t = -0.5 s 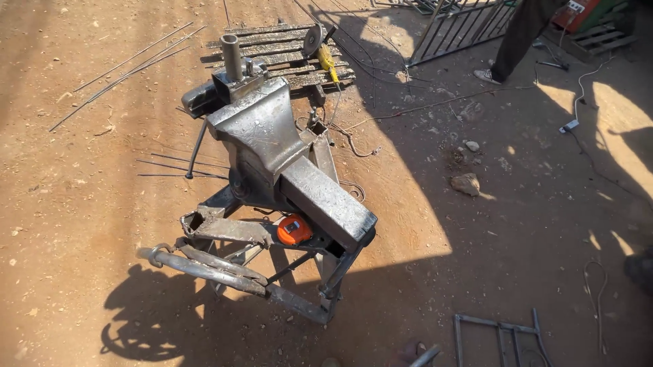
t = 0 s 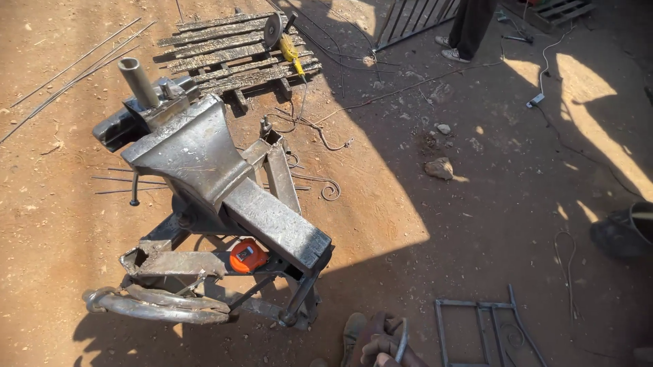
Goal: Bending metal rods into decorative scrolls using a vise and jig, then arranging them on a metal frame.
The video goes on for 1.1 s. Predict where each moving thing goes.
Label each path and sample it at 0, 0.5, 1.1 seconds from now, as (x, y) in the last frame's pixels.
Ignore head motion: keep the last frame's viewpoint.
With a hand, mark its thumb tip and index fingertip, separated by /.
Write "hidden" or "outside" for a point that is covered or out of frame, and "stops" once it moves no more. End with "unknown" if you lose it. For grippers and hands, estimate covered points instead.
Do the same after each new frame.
curled metal scroll rod: (401, 339) (404, 262) (391, 207)
right hand: (381, 351)/(364, 349) (422, 259)/(409, 257) (398, 211)/(392, 206)

